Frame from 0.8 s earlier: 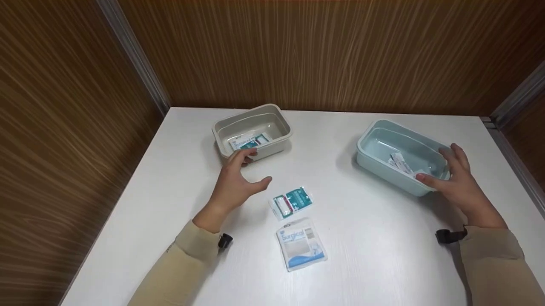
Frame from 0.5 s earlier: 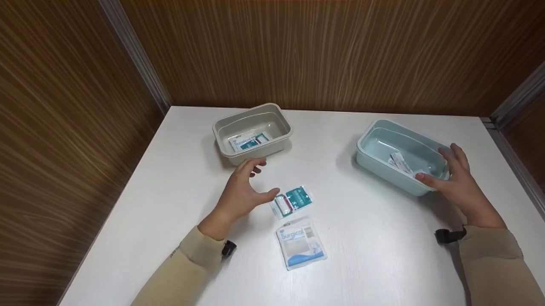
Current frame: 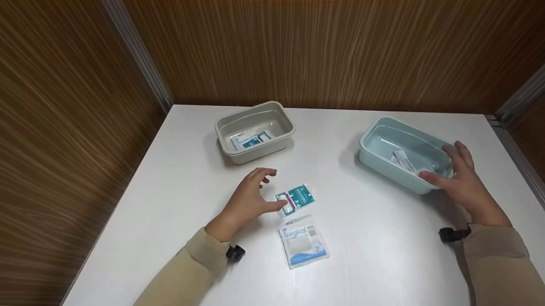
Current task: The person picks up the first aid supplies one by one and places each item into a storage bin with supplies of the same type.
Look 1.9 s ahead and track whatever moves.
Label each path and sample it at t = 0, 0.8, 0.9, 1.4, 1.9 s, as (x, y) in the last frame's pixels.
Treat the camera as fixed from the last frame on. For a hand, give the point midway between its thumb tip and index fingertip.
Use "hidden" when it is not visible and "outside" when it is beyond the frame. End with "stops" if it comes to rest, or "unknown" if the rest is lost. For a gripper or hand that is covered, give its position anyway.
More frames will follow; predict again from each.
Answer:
teal and white bandage packet: (295, 200) (294, 199) (294, 198) (290, 198) (291, 186)
left hand: (287, 185) (289, 200) (288, 200) (285, 197) (286, 188)

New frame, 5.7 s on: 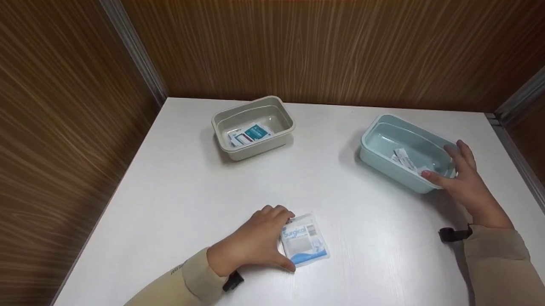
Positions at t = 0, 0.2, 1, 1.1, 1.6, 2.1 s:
white and blue surgical gauze packet: (303, 241) (304, 241) (306, 232) (305, 230) (304, 221) (284, 185)
left hand: (300, 239) (300, 240) (302, 232) (302, 230) (299, 221) (280, 192)

